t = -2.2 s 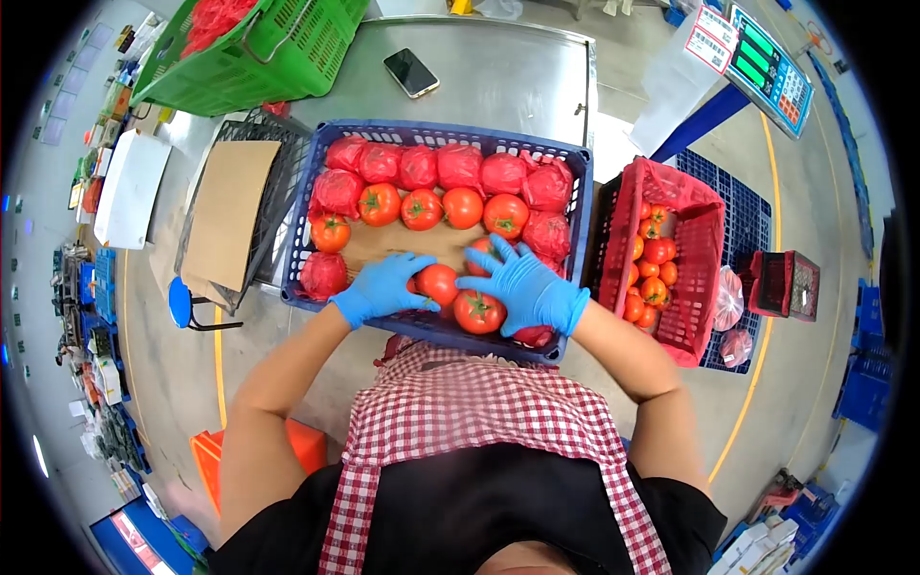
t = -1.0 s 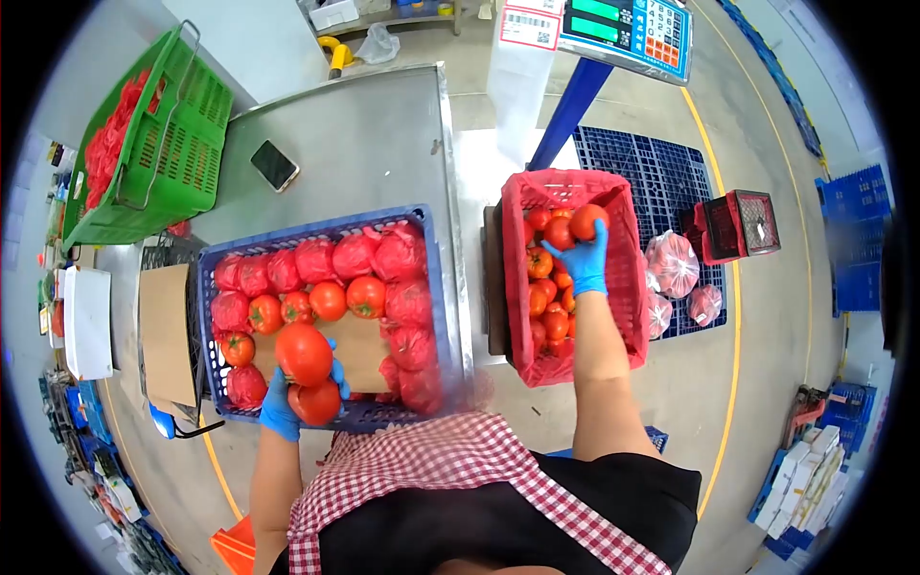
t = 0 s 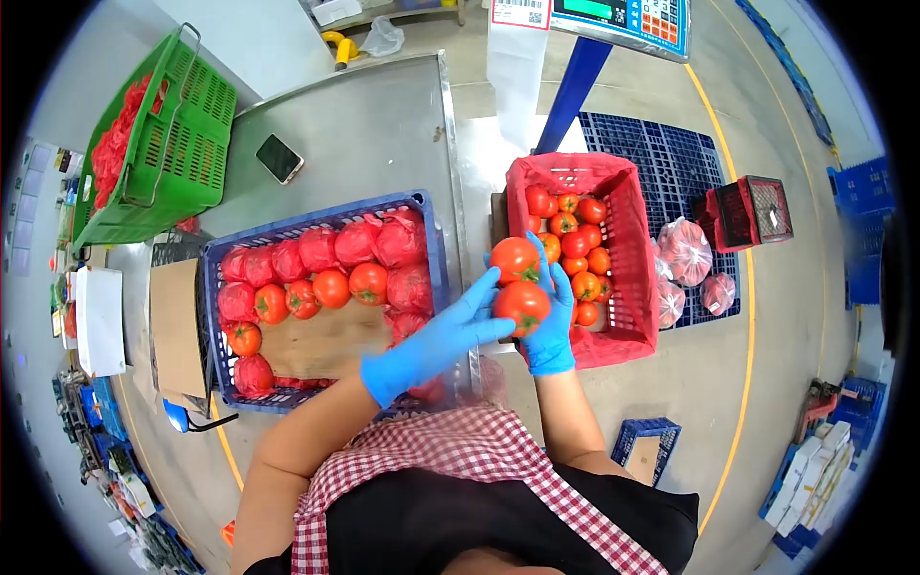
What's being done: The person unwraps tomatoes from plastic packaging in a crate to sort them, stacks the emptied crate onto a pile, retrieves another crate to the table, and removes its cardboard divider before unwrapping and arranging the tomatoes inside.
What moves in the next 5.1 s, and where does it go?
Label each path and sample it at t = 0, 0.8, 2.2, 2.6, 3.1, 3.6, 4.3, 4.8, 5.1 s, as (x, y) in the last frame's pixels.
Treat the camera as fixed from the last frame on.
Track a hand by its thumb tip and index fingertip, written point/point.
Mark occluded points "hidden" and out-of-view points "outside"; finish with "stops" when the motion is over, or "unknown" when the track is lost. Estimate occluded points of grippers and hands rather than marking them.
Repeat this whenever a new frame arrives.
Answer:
red tomato: (522, 308) (595, 258) hidden hidden hidden hidden hidden hidden hidden
bunch of red plastic wrappers: (289, 259) (289, 259) (343, 259) (306, 277) (308, 255) (246, 256) (261, 260) (220, 366) (231, 367)
bunch of red plastic wrappers: (400, 239) (400, 239) (388, 231) (394, 230) (458, 296) (458, 335) (406, 339) (395, 361) (364, 359)
left hand: (509, 323)/(505, 271) (366, 266)/(348, 236) (343, 283)/(333, 244) (278, 255)/(278, 250) (311, 280)/(305, 257) (218, 227)/(221, 218) (257, 250)/(254, 241) (255, 392)/(250, 360) (258, 368)/(255, 356)
right hand: (560, 266)/(531, 237) (621, 264)/(616, 255) (371, 256)/(379, 234) (393, 201)/(390, 199) (398, 339)/(403, 324) (384, 364)/(387, 345) (391, 321)/(394, 312) (386, 344)/(381, 333) (345, 340)/(337, 332)

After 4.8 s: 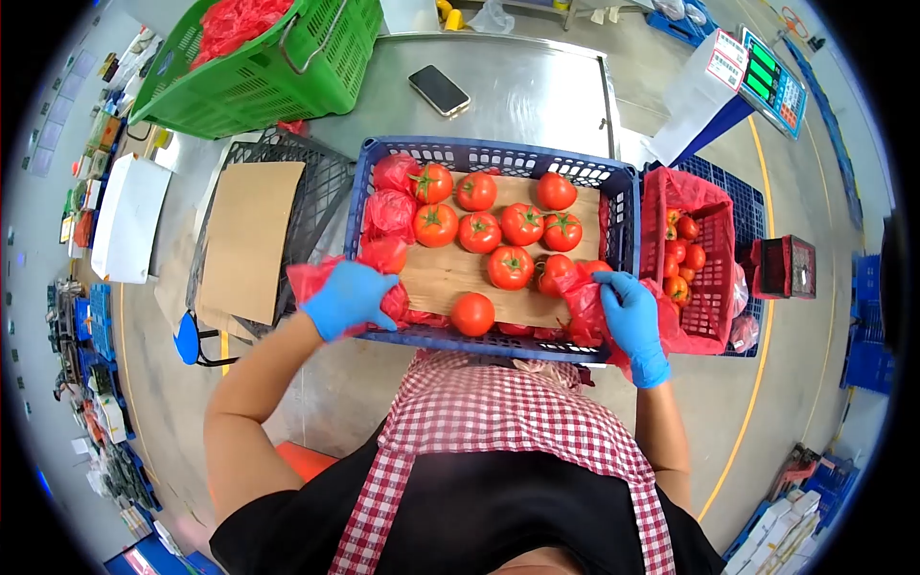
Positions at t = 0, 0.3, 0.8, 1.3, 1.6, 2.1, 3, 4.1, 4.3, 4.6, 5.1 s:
bunch of red plastic wrappers: (333, 287) (344, 291) (459, 290) (233, 43) (225, 17) (225, 17) (225, 17) (225, 17) (225, 17) (225, 17) hidden
bunch of red plastic wrappers: (592, 309) (573, 300) (472, 289) (232, 43) (203, 24) hidden hidden hidden hidden hidden hidden
small bunch of red plastic wrappers: (388, 214) (388, 214) (388, 214) (388, 214) (388, 214) (396, 214) (376, 186) (381, 169) (424, 182) (376, 103) (208, 23)
red tomato: (509, 267) (509, 267) (509, 267) (509, 267) (509, 267) (510, 263) (485, 184) (538, 242) stops
left hand: (391, 326)/(391, 285) (394, 298)/(392, 282) (474, 246)/(495, 217) (196, 16)/(202, 14) outside (404, 236)/(408, 203) (411, 191)/(402, 154) (375, 146)/(374, 119) (418, 194)/(414, 182) (365, 81)/(373, 78) (284, 10)/(275, 4)
right hand: (607, 288)/(600, 277) (576, 276)/(568, 265) (464, 235)/(471, 233) (505, 164)/(516, 130) (555, 253)/(557, 238) (487, 291)/(485, 272) (502, 167)/(472, 170) (557, 219)/(525, 215) (555, 218)/(524, 215) (554, 220)/(524, 215) (555, 245)/(534, 221)

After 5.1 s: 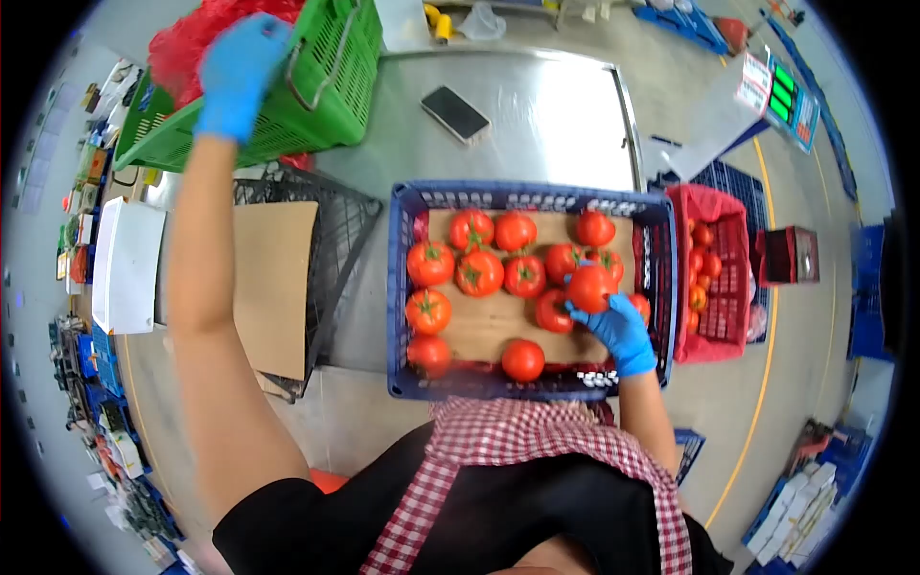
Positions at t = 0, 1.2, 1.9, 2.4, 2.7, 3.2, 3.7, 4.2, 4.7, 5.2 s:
small bunch of red plastic wrappers: (194, 55) (233, 32) (233, 32) (233, 32) (233, 32) hidden hidden hidden hidden hidden
red tomato: (589, 287) (721, 320) hidden hidden hidden hidden hidden hidden hidden hidden
red tomato: (555, 310) (555, 310) (555, 310) (558, 299) (549, 292) (636, 298) hidden hidden hidden hidden
red tomato: (637, 308) (637, 308) (637, 308) (661, 326) (676, 337) (700, 357) (702, 327) hidden hidden hidden
red tomato: (522, 359) (522, 359) (535, 358) (545, 356) (552, 372) (519, 410) (539, 387) (712, 356) (724, 340) hidden
red tomato: hidden (619, 330) (574, 310) (570, 314) (581, 321) (538, 348) (561, 323) (723, 311) (727, 315) hidden
left hand: (290, 37)/(277, 29) (627, 336)/(608, 289) (585, 335)/(560, 286) (573, 321)/(564, 306) (554, 318)/(586, 319) (514, 361)/(551, 324) (537, 328)/(574, 318) (729, 327)/(711, 289) (646, 330)/(639, 313) (515, 318)/(500, 297)
right hand: (611, 298)/(584, 269) (755, 332)/(725, 300) (724, 320)/(732, 321) (621, 338)/(605, 304) (598, 332)/(596, 281) (735, 326)/(697, 303) (718, 311)/(721, 306) (741, 326)/(720, 301) (738, 324)/(733, 313) (721, 324)/(721, 328)

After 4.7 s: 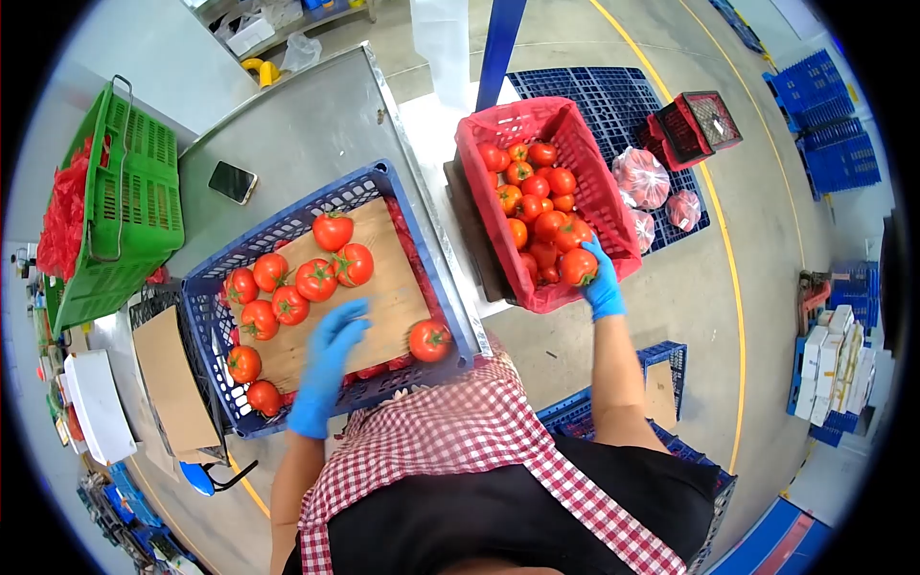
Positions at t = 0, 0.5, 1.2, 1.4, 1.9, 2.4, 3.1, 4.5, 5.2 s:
red tomato: (316, 279) (316, 279) (320, 296) (321, 278) (407, 222) (575, 216) hidden hidden hidden
red tomato: (352, 264) (352, 264) (352, 277) (386, 250) (479, 232) (600, 242) hidden hidden hidden
red tomato: (289, 303) (289, 303) (292, 303) (321, 297) (424, 278) (570, 247) hidden hidden hidden
red tomato: (428, 341) (428, 341) (428, 341) (428, 341) (428, 341) (428, 341) (428, 341) (491, 239) hidden
red tomato: (259, 319) (259, 319) (259, 319) (259, 319) (259, 319) (259, 319) (256, 312) (525, 212) hidden
left hand: (358, 324)/(362, 304) (274, 350)/(265, 336) (330, 315)/(309, 278) (331, 297)/(306, 260) (404, 222)/(423, 217) (559, 271)/(537, 240) (271, 306)/(232, 289) (418, 275)/(392, 228) (269, 304)/(219, 284)
right hand: (588, 239)/(580, 227) (595, 241)/(600, 244) (337, 290)/(335, 260) (384, 229)/(342, 261) (518, 223)/(441, 216) (593, 241)/(597, 223) (539, 210)/(537, 196) (554, 215)/(499, 198) (522, 177)/(513, 163)

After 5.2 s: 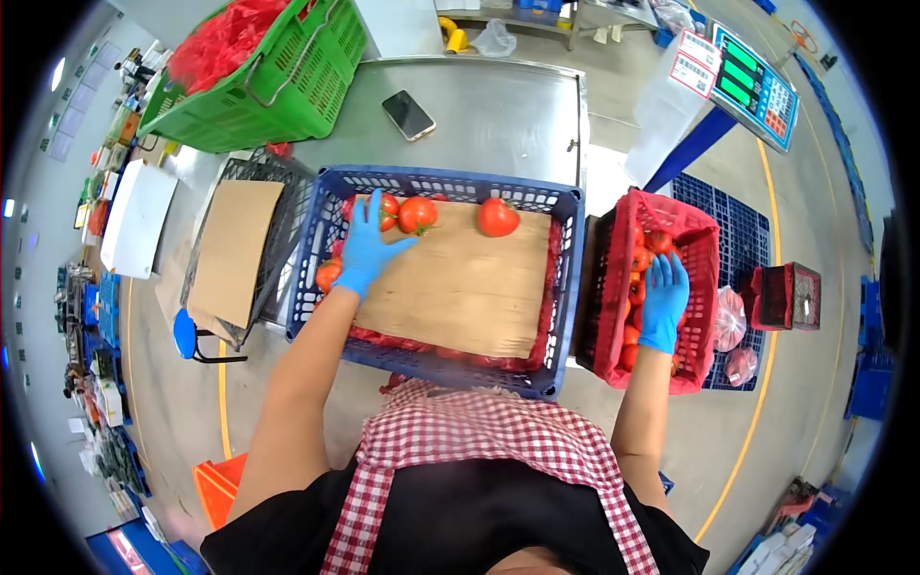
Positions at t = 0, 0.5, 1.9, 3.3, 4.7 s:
red tomato: (497, 217) (500, 215) (696, 296) hidden hidden
red tomato: (417, 216) (441, 211) (675, 278) hidden hidden
red tomato: (382, 211) (405, 204) (671, 296) hidden hidden
orange-red tomato: (329, 276) (329, 276) (346, 275) (534, 288) (649, 307)
red tomato: (335, 310) (335, 310) (335, 310) (338, 312) (577, 301)
left hand: (411, 239)/(376, 191) (444, 232)/(429, 201) (364, 290)/(338, 245) (346, 322)/(328, 305) (449, 278)/(448, 258)
right hand: (675, 266)/(672, 252) (491, 232)/(495, 198) (705, 299)/(695, 284) (543, 295)/(530, 269) (677, 314)/(624, 281)

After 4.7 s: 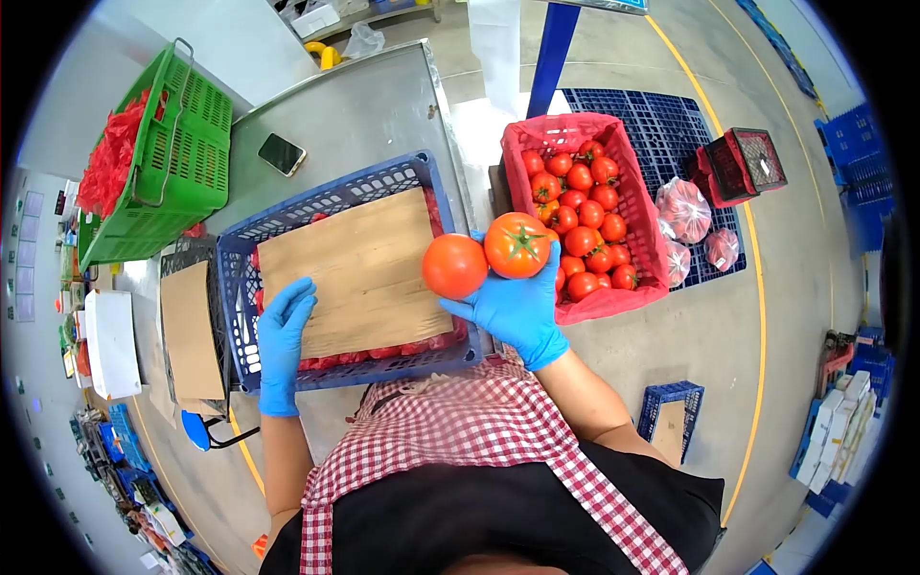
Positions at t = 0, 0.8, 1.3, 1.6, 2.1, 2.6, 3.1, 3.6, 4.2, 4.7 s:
orange-red tomato: (517, 244) (604, 206) (612, 206) hidden hidden hidden hidden hidden hidden hidden
red tomato: (454, 266) (561, 206) hidden hidden hidden hidden hidden hidden hidden hidden
brown cardboard divider: (354, 276) (354, 276) (354, 276) (350, 287) (328, 292) (205, 309) (212, 262) (315, 83) (308, 115) (308, 115)
left hand: (310, 300)/(308, 280) (273, 348)/(270, 340) (266, 339)/(255, 331) (284, 331)/(260, 321) (269, 339)/(257, 337) (151, 379)/(157, 368) (159, 337)/(166, 326) (199, 210)/(199, 201) (310, 288)/(310, 260) (310, 286)/(301, 250)
right hand: (562, 237)/(477, 229) (627, 215)/(584, 191) (628, 204)/(608, 203) (610, 244)/(594, 234) (519, 241)/(499, 230) (397, 278)/(384, 270) (282, 287)/(299, 251) (408, 83)/(407, 76) (342, 261)/(341, 244) (359, 285)/(348, 246)

